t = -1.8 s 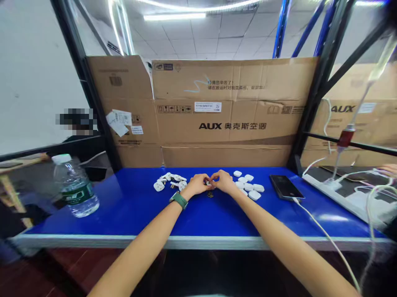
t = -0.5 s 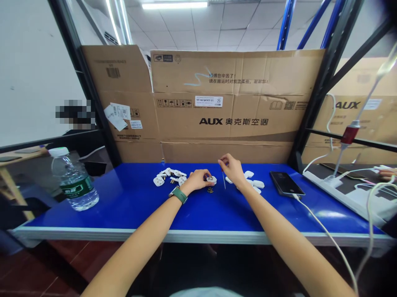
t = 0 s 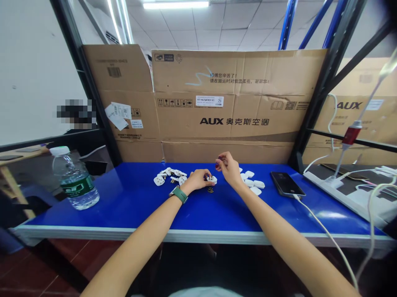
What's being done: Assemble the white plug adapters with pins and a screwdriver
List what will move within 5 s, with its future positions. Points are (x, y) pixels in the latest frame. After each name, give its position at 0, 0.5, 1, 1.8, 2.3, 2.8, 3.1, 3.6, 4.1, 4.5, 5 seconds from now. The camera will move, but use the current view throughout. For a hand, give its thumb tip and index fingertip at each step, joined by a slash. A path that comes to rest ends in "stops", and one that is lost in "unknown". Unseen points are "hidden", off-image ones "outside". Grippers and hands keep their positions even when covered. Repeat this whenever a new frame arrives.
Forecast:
white plug base with pins: (182, 180) (182, 180) (182, 180) (182, 180) (182, 180) (182, 180) (182, 180) (182, 180) (183, 181) (190, 175) (202, 176)
white plug cover: hidden hidden hidden hidden hidden hidden hidden hidden (230, 179) (229, 179) (223, 174)
left hand: (215, 185)/(211, 179) (215, 185)/(211, 179) (215, 185)/(214, 179) (214, 184)/(214, 178) (214, 185)/(213, 180) (213, 184)/(212, 179) (206, 179)/(206, 163) (182, 169)/(187, 169) (177, 181)/(191, 178) (188, 182)/(194, 176) (206, 181)/(205, 176)
right hand: (217, 160)/(220, 158) (215, 161)/(215, 158) (214, 163)/(212, 159) (213, 164)/(211, 159) (213, 164)/(210, 159) (221, 158)/(218, 149) (220, 167)/(214, 167) (213, 179)/(209, 179) (231, 172)/(227, 169) (229, 178)/(229, 173) (224, 176)/(224, 171)

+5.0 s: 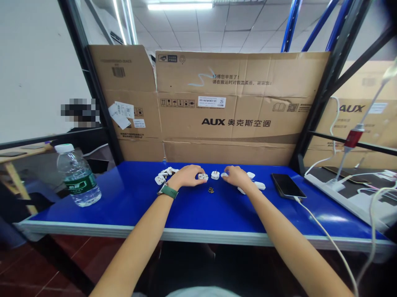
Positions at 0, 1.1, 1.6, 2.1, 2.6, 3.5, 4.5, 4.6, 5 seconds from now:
white plug base with pins: (202, 177) (210, 173) (210, 174) (210, 173) (209, 172) (208, 170) (211, 171) (210, 172) (203, 177)
white plug cover: (224, 175) (215, 174) (214, 175) (213, 174) (213, 174) (211, 172) (212, 172) (212, 173) (204, 180)
left hand: (207, 181)/(206, 177) (213, 179)/(214, 171) (213, 178)/(213, 173) (214, 181)/(211, 173) (214, 179)/(212, 172) (215, 173)/(211, 169) (210, 171)/(211, 171) (207, 170)/(208, 173) (200, 175)/(200, 179)
right hand: (224, 176)/(225, 172) (214, 166)/(216, 176) (215, 170)/(217, 175) (214, 178)/(211, 172) (214, 178)/(210, 172) (212, 176)/(209, 170) (215, 171)/(211, 170) (216, 169)/(214, 169) (215, 187)/(211, 189)

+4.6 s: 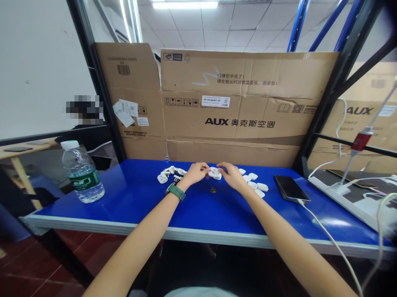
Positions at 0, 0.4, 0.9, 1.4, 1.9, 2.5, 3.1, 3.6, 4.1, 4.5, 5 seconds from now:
white plug base with pins: (213, 172) (206, 177) (207, 179) (211, 179) (213, 181) stops
white plug cover: (214, 173) (206, 179) (207, 182) (211, 182) (213, 183) hidden hidden hidden hidden (215, 183) (215, 183)
left hand: (210, 170)/(211, 173) (202, 175)/(202, 178) (201, 181)/(208, 173) (213, 184)/(209, 179) stops
right hand: (219, 169)/(216, 168) (217, 187)/(214, 189) (217, 189)/(214, 189) (219, 179)/(216, 179) (218, 178)/(214, 178) (215, 180)/(214, 178) (215, 179)/(213, 179) (214, 179)/(213, 180) (213, 178)/(214, 181) (220, 160)/(216, 160) (219, 162)/(219, 161)

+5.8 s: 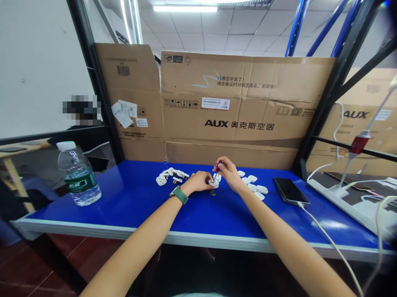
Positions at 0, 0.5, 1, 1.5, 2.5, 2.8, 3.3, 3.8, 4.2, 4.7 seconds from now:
left hand: (214, 188)/(212, 183) (214, 188)/(212, 183) (214, 188)/(211, 182) (214, 189)/(212, 180) (203, 177)/(213, 179) (203, 179)/(212, 179) (203, 181)/(212, 181) (204, 181)/(213, 181) (207, 182)/(212, 181) (208, 183)/(214, 183)

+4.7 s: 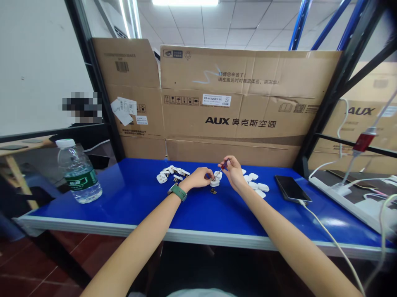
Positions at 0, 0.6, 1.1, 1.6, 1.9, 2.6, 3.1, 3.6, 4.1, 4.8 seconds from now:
left hand: (209, 180)/(214, 181) (211, 181)/(215, 179) (213, 185)/(215, 181) (213, 183)/(216, 181) (213, 182)/(216, 181) (215, 185)/(215, 177) (217, 184)/(215, 179) (215, 184)/(217, 178) stops
right hand: (226, 159)/(226, 160) (227, 159)/(227, 160) (226, 160)/(227, 160) (226, 160)/(226, 159) (226, 158)/(228, 158) (225, 159)/(226, 158) (221, 162)/(222, 162) (219, 162)/(217, 159) (219, 163)/(214, 153) (218, 163)/(217, 161)

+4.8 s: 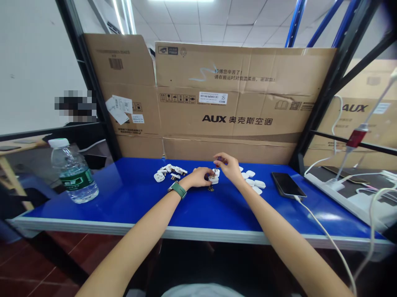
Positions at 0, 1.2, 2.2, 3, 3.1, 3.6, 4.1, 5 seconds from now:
white plug base with pins: (213, 179) (207, 173) stops
white plug cover: (214, 181) (208, 175) stops
white plug base with pins: hidden hidden (184, 173) (210, 168) (209, 168) (211, 169) (211, 170) (205, 170)
white plug cover: hidden (238, 180) (227, 174) (219, 165) (219, 167) (215, 169) (214, 172) (206, 173)
left hand: (210, 184)/(216, 177) (211, 178)/(206, 166) (187, 173)/(182, 172) (214, 175)/(212, 166) (214, 175)/(211, 165) (215, 177)/(213, 169) (217, 174)/(214, 170) (208, 167)/(204, 173)
right hand: (215, 161)/(214, 159) (237, 174)/(236, 173) (228, 178)/(223, 171) (220, 163)/(219, 167) (218, 165)/(219, 168) (217, 174)/(211, 166) (216, 173)/(211, 169) (216, 171)/(216, 169)

